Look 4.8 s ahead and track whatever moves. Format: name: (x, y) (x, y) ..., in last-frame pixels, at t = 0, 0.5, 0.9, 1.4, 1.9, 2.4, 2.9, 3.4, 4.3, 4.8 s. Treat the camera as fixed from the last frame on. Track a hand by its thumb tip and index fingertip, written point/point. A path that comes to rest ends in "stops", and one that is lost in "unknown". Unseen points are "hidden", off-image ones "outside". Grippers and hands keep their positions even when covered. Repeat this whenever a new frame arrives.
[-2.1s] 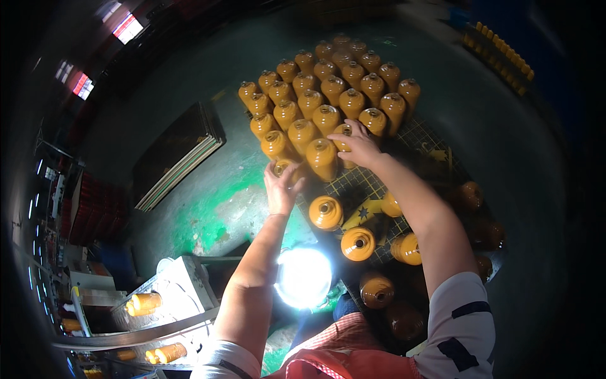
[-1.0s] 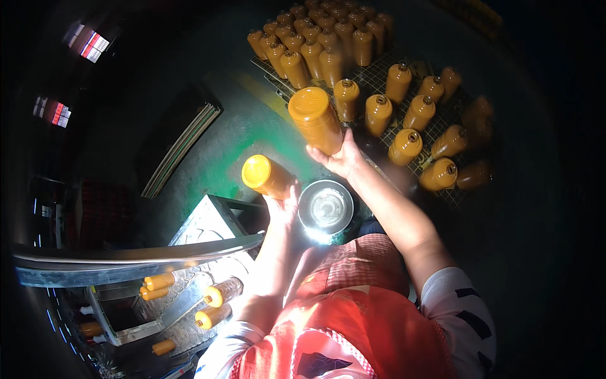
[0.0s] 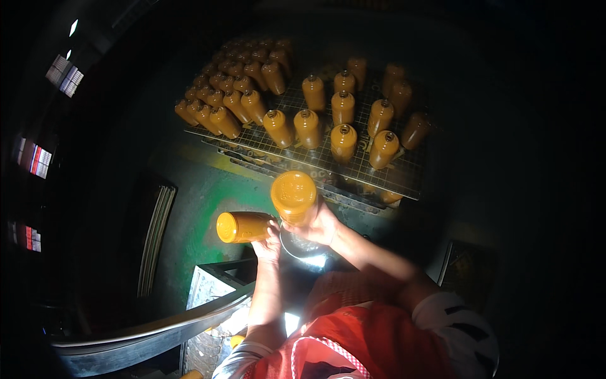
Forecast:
orange bottle: (245, 227) (286, 280) (313, 365) outside outside outside hidden hidden hidden hidden
orange bottle: (294, 198) (384, 252) (398, 291) (321, 338) outside outside hidden hidden hidden hidden
orange bottle: (343, 142) (343, 142) (343, 142) (343, 142) (343, 142) (343, 142) (343, 142) (343, 142) (347, 150) (351, 161)
orange bottle: (383, 149) (383, 149) (383, 149) (383, 149) (383, 149) (383, 149) (383, 149) (383, 149) (381, 154) (385, 169)
orange bottle: (401, 97) (401, 97) (401, 97) (401, 97) (401, 97) (401, 97) (401, 97) (401, 97) (399, 97) (404, 111)
left hand: (247, 227)/(258, 216) (281, 269)/(294, 256) (293, 354)/(303, 345) outside outside outside outside (308, 268)/(307, 258) (377, 156)/(380, 138) (386, 176)/(391, 164)
right hand: (308, 191)/(285, 200) (386, 239)/(367, 248) (397, 290)/(381, 297) (312, 336)/(300, 334) outside outside outside/(258, 378) (416, 239)/(417, 226) (404, 106)/(408, 96) (407, 116)/(409, 108)

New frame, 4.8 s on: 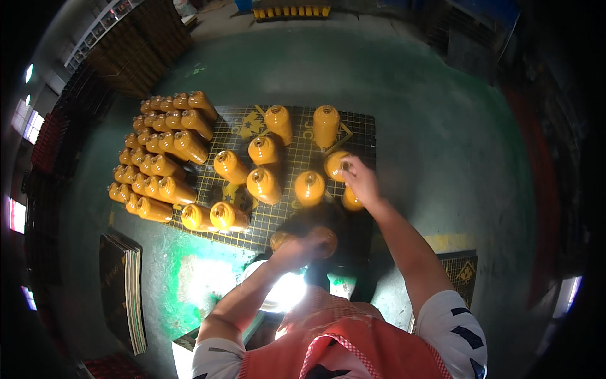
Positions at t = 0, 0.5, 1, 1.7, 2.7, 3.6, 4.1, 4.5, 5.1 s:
orange bottle: (282, 243) outside outside outside hidden hidden hidden hidden hidden
orange bottle: (321, 243) (315, 377) outside outside hidden hidden hidden hidden hidden
orange bottle: (353, 197) (376, 334) outside outside hidden hidden hidden hidden hidden
orange bottle: (338, 166) (350, 364) outside outside hidden hidden hidden hidden hidden
orange bottle: (198, 218) (198, 218) (198, 218) (198, 218) (198, 218) (198, 218) (212, 204) (221, 226) (286, 352)
orange bottle: (227, 217) (227, 217) (227, 217) (227, 217) (227, 217) (227, 217) (227, 217) (235, 201) (277, 330)
orange bottle: (310, 188) (310, 188) (310, 188) (310, 188) (310, 188) (310, 188) (310, 188) (290, 185) (344, 295)
orange bottle: (263, 185) (263, 185) (263, 185) (263, 185) (263, 185) (263, 185) (263, 185) (265, 171) (314, 286)
left hand: (321, 255)/(326, 240) outside/(305, 375) outside outside outside (193, 214)/(189, 211) (210, 190)/(206, 185) (238, 209)/(236, 199) (278, 333)/(269, 325)
right hand: (342, 173)/(345, 162) (359, 328)/(355, 323) outside outside outside (332, 205)/(331, 186) (288, 167)/(286, 157) (268, 177)/(264, 168) (326, 284)/(320, 279)

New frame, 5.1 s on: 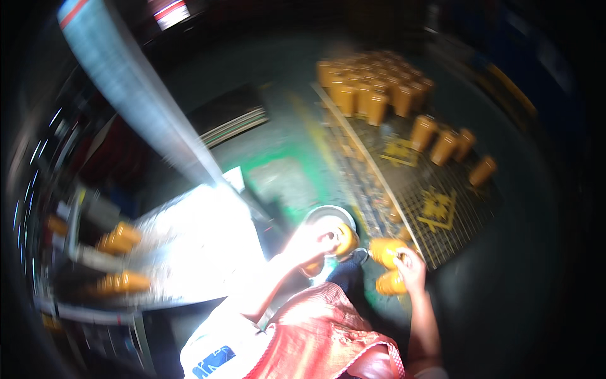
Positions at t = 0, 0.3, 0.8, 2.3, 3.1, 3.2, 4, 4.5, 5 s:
orange bottle: (313, 263) (223, 319) (130, 255) hidden hidden hidden hidden hidden hidden
orange bottle: (339, 240) (238, 294) (130, 228) hidden hidden hidden hidden hidden hidden
orange bottle: (391, 282) (339, 321) (191, 252) hidden hidden hidden hidden hidden hidden
orange bottle: (387, 251) (319, 300) (182, 226) hidden hidden hidden hidden hidden hidden
orange bottle: (422, 133) (422, 133) (422, 133) (422, 133) (425, 140) (427, 140) (427, 161) (365, 245) (255, 344)
orange bottle: (444, 147) (444, 147) (444, 147) (444, 147) (444, 147) (444, 147) (444, 158) (416, 200) (276, 317)
orange bottle: (482, 171) (482, 171) (482, 171) (482, 171) (490, 180) (490, 182) (470, 185) (449, 260) (380, 342)
orange bottle: (463, 144) (463, 144) (463, 144) (463, 144) (463, 144) (463, 144) (468, 154) (449, 229) (360, 320)
left hand: (333, 244)/(334, 233) (238, 293)/(240, 278) (130, 229)/(131, 220) (280, 246)/(289, 249) (436, 125)/(438, 123) (437, 125)/(439, 122) (451, 157)/(451, 151) (408, 211)/(410, 200) (271, 326)/(271, 309)
right hand: (393, 261)/(395, 253) (330, 304)/(328, 295) (185, 229)/(182, 221) (365, 268)/(368, 258) (494, 177)/(502, 169) (494, 173)/(501, 166) (471, 153)/(475, 148) (455, 243)/(461, 235) (374, 331)/(376, 322)

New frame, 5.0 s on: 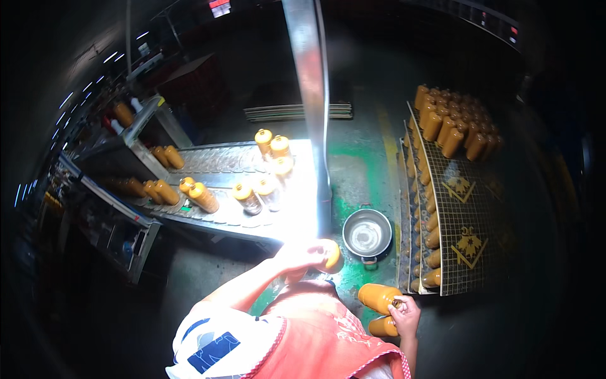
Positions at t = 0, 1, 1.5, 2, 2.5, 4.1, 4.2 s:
orange bottle: (295, 272) (195, 157) (187, 152) (182, 143) (194, 152) hidden hidden
orange bottle: (327, 256) (187, 146) (178, 147) (173, 145) (173, 145) hidden hidden
orange bottle: (384, 326) (208, 143) (205, 149) (213, 147) (213, 147) hidden hidden
orange bottle: (380, 298) (213, 139) (202, 153) (205, 153) (205, 153) hidden hidden
left hand: (324, 258)/(329, 246) (183, 142)/(184, 141) (182, 139)/(180, 139) (187, 168)/(189, 161) (197, 147)/(196, 145) (399, 211)/(398, 214) (400, 207)/(400, 211)
right hand: (389, 308)/(396, 300) (207, 135)/(210, 130) (200, 144)/(202, 139) (227, 136)/(228, 132) (288, 180)/(291, 177) (463, 274)/(467, 269) (464, 276)/(467, 271)

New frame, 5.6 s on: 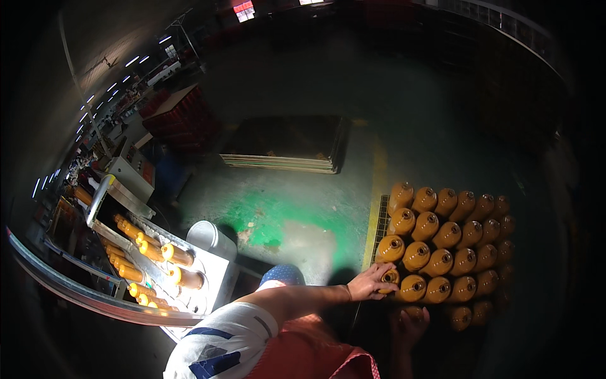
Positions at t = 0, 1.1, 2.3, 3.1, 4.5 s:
orange bottle: (387, 280) (199, 132) (288, 345) (298, 358) (136, 268)
orange bottle: (410, 317) (248, 117) (234, 296) (212, 305) (121, 220)
left hand: (381, 296)/(395, 287) (214, 165)/(206, 153) (301, 350)/(285, 345) (307, 356)/(292, 353) (154, 272)/(147, 273)
right hand: (397, 319)/(412, 311) (292, 141)/(292, 133) (236, 305)/(245, 311) (223, 318)/(232, 327) (123, 208)/(120, 209)

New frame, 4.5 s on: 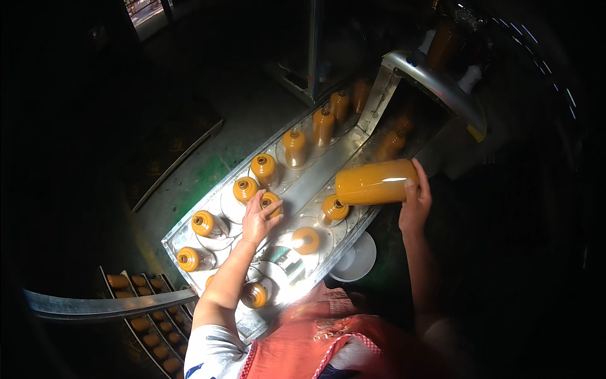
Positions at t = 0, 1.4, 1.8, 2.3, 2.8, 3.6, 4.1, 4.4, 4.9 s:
orange bottle: hidden hidden hidden hidden outside outside (161, 374) (147, 334) (131, 314)
orange bottle: hidden hidden hidden hidden outside outside (153, 343) (141, 316) (127, 307)
left hand: (280, 219)/(279, 203) (178, 221)/(162, 217) (247, 285)/(238, 275) outside outside outside outside/(142, 369) (145, 333)/(148, 324) (142, 302)/(151, 297)
right hand: (407, 182)/(411, 163) (402, 196)/(401, 185) (399, 276)/(398, 268) (344, 356)/(336, 354) outside outside (155, 325)/(152, 325) (148, 308)/(143, 316) (137, 296)/(129, 303)

